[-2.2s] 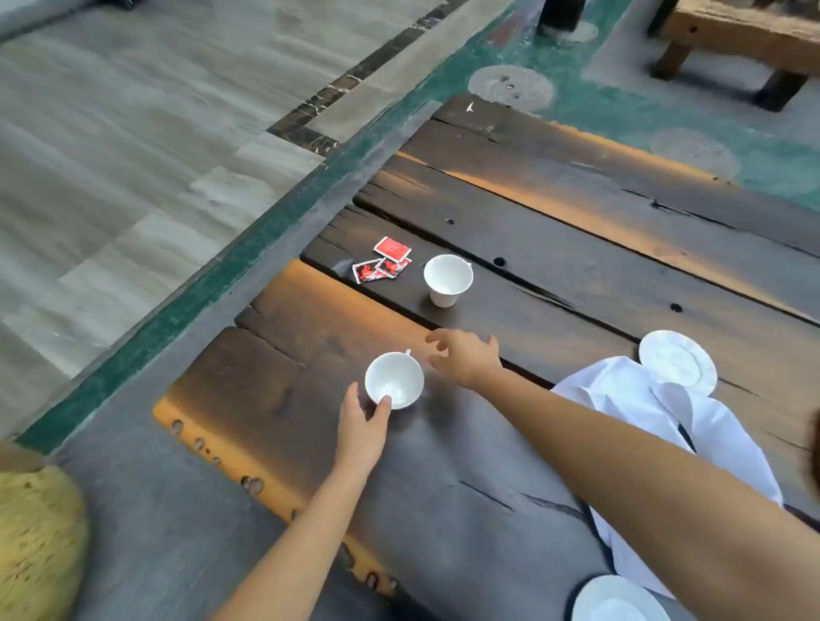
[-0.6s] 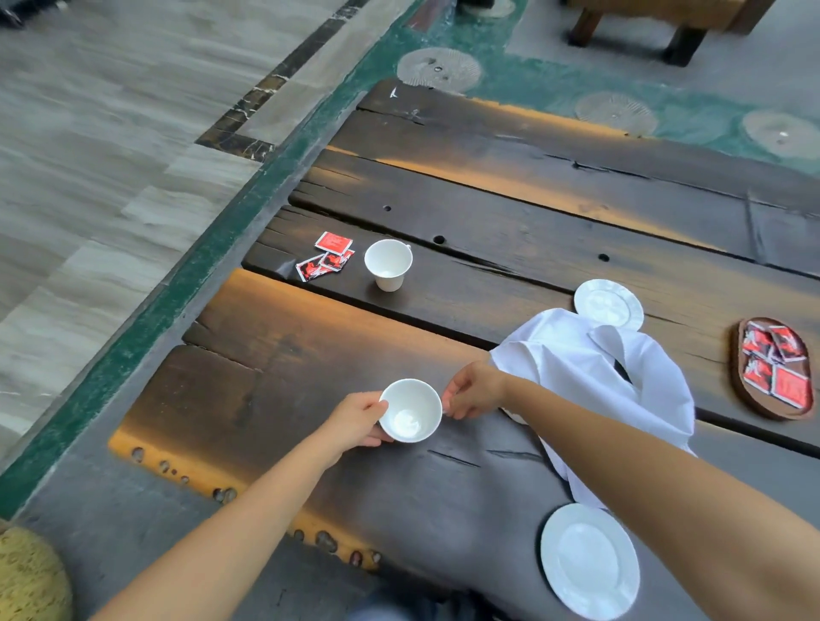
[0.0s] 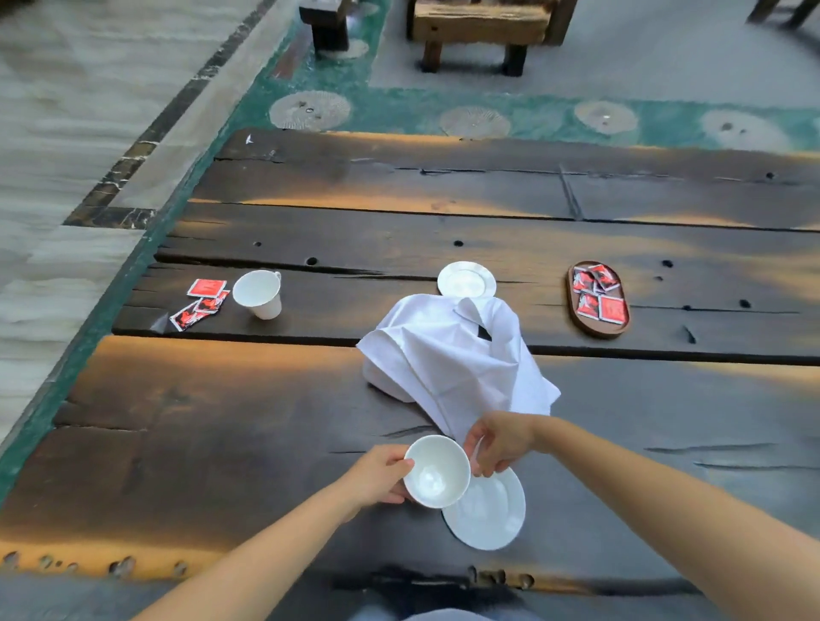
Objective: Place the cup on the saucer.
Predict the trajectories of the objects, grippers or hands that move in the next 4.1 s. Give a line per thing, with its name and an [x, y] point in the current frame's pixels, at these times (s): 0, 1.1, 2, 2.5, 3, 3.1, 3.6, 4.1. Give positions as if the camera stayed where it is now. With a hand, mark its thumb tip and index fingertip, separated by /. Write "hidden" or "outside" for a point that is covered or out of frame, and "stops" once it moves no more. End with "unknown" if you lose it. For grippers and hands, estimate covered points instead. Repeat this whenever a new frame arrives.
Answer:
wide white teacup: [436, 471] [485, 499] [492, 495] stops
tall white teacup: [259, 293] [259, 293] [259, 293] [259, 293] [259, 293] [259, 293] [260, 289] [278, 294]
left hand: [410, 459]/[428, 451] [459, 497]/[479, 483] [432, 466]/[422, 438] [305, 370]/[295, 358] [246, 307]/[241, 308] [239, 302]/[229, 299] [246, 296]/[245, 287] [255, 292]/[260, 286]
right hand: [479, 470]/[467, 462] [522, 493]/[515, 486] [460, 444]/[448, 437] [337, 344]/[324, 338] [286, 291]/[281, 286] [282, 282]/[275, 279] [288, 267]/[280, 264] [305, 285]/[304, 287]

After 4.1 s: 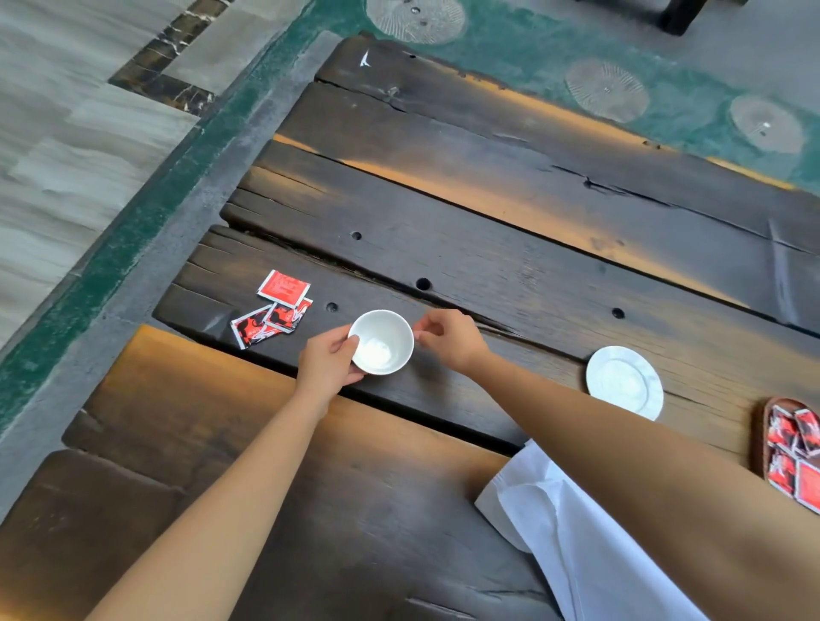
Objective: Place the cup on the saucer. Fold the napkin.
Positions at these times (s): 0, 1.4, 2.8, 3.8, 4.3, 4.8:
tall white teacup: [381, 342] [636, 381] [646, 378] [656, 381] stops
white cloth napkin: [583, 544] [583, 544] [583, 544] [670, 615] outside outside
left hand: [354, 340]/[359, 324] [619, 368]/[631, 362] [647, 374]/[627, 357] [786, 530]/[777, 525] outside [745, 517]/[738, 527]
right hand: [418, 336]/[415, 338] [671, 400]/[672, 402] [686, 400]/[678, 388] [793, 514]/[795, 456] outside unknown

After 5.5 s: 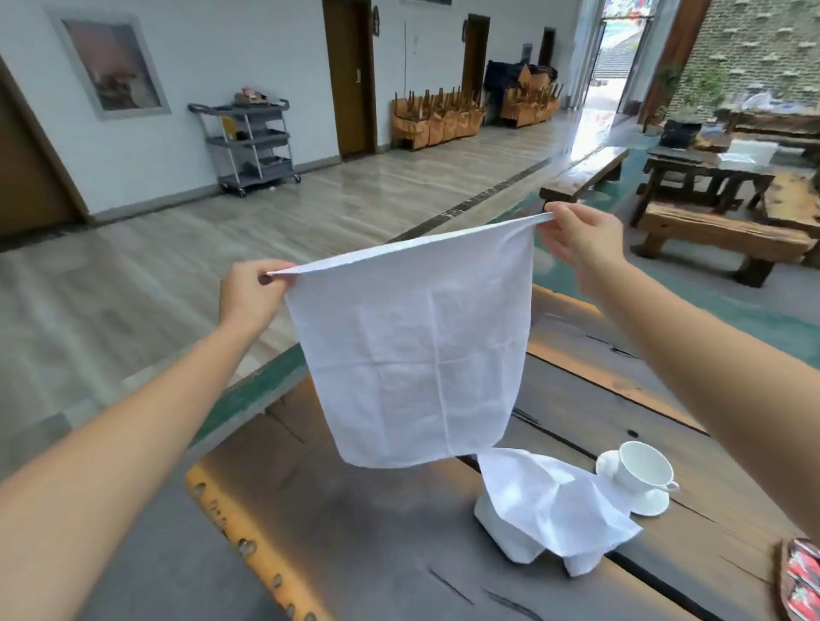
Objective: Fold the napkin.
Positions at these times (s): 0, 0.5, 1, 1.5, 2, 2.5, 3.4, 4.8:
white cloth napkin: [416, 346] [314, 313] [429, 454] [450, 499] [415, 500] [412, 497] [422, 491] [414, 481]
left hand: [287, 275]/[298, 270] [238, 286]/[248, 291] [384, 519]/[387, 516] [401, 541]/[390, 531] [325, 538]/[310, 526] [318, 521]/[309, 517] [327, 540]/[362, 505] [346, 487]/[345, 502]
right hand: [555, 208]/[545, 207] [473, 247]/[474, 246] [560, 386]/[559, 380] [576, 407]/[568, 404] [468, 385]/[468, 381] [437, 386]/[449, 383] [389, 587]/[399, 567] [432, 527]/[435, 540]

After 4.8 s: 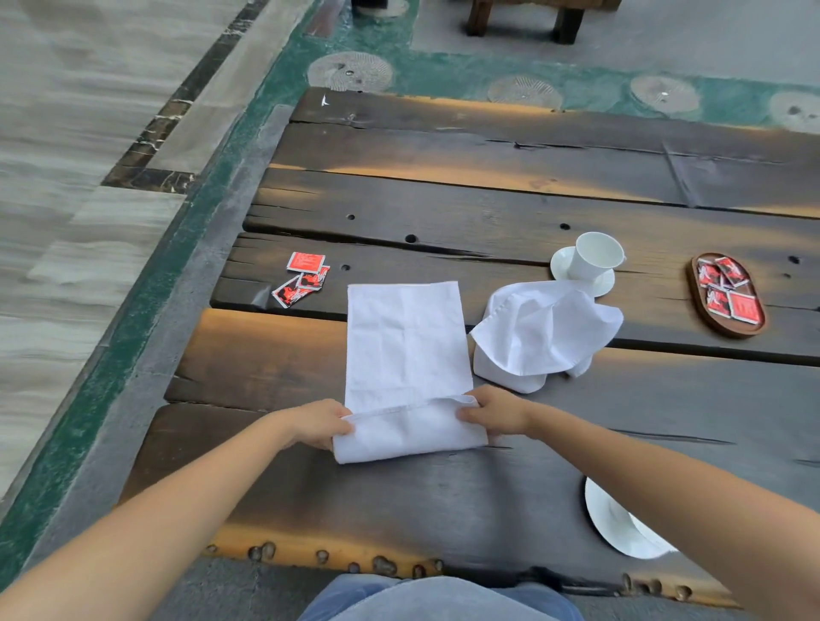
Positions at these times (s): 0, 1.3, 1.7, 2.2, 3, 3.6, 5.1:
white cloth napkin: [407, 378] [408, 399] [405, 396] [404, 400] [405, 400] [401, 383] [399, 404]
left hand: [346, 431]/[353, 444] [350, 346]/[354, 355] [364, 358]/[359, 334] [374, 450]/[385, 374] [370, 474]/[375, 399] [346, 434]/[373, 404] [341, 409]/[330, 403]
right hand: [461, 415]/[470, 426] [464, 354]/[452, 345] [437, 373]/[437, 329] [462, 444]/[424, 371] [469, 467]/[458, 441] [464, 401]/[471, 400] [458, 395]/[462, 378]

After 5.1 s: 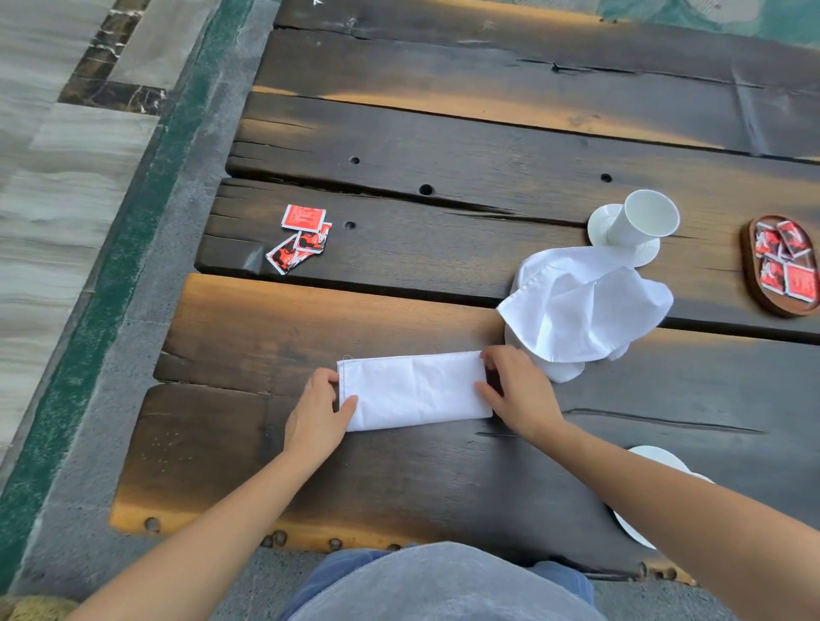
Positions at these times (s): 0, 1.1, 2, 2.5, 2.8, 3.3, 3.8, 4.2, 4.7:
white cloth napkin: [414, 391] [409, 386] [421, 381] [417, 375] [416, 378] [418, 374] [420, 382] [423, 398] [418, 399]
left hand: [351, 394]/[338, 386] [388, 403]/[373, 354] [386, 414]/[407, 376] [387, 402]/[406, 376] [379, 399]/[399, 385] [383, 395]/[393, 378] [386, 388]/[380, 407] [390, 379]/[378, 398] [407, 411]/[393, 364]
right hand: [480, 383]/[485, 362] [463, 395]/[452, 353] [451, 448]/[443, 415] [435, 420]/[441, 418] [445, 462]/[428, 390] [448, 406]/[434, 400] [441, 386]/[451, 370] [440, 377]/[456, 398] [437, 407]/[420, 372]

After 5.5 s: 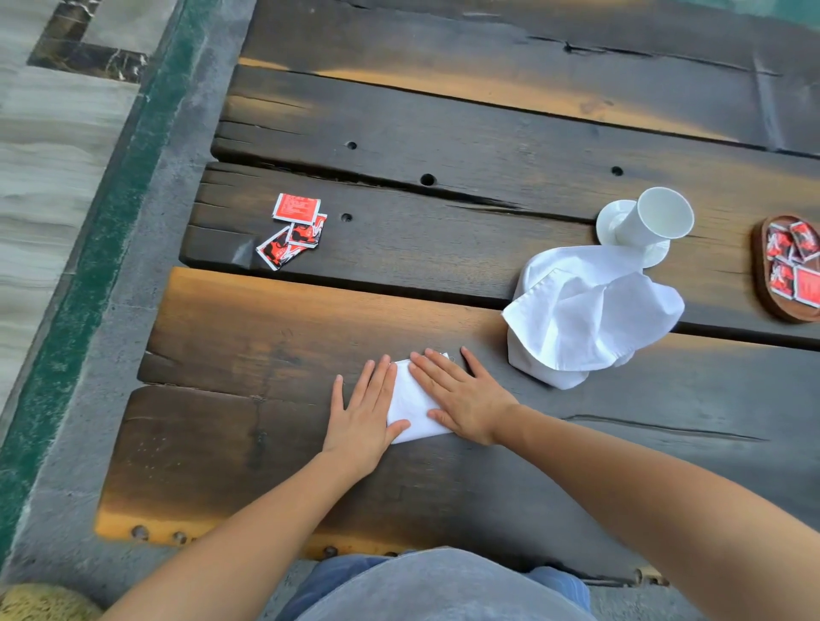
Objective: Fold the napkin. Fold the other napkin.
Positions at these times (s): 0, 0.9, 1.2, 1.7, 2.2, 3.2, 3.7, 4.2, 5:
white cloth napkin: [413, 399] [494, 492] [562, 522] [617, 533] [634, 523] stops
white cloth napkin: [589, 312] [589, 312] [589, 312] [589, 312] [589, 312] [593, 325] [583, 258] [548, 142] [499, 136]
left hand: [404, 417]/[386, 360] [434, 485]/[436, 480] [483, 511]/[491, 508] [524, 520]/[534, 523] [538, 531]/[545, 531] [656, 305]/[632, 275] [541, 158]/[539, 192] outside [180, 145]/[233, 180]
right hand: [429, 407]/[414, 362] [495, 422]/[489, 418] [544, 446]/[539, 440] [581, 454]/[574, 447] [608, 417]/[623, 416] [666, 231]/[680, 244] outside outside outside

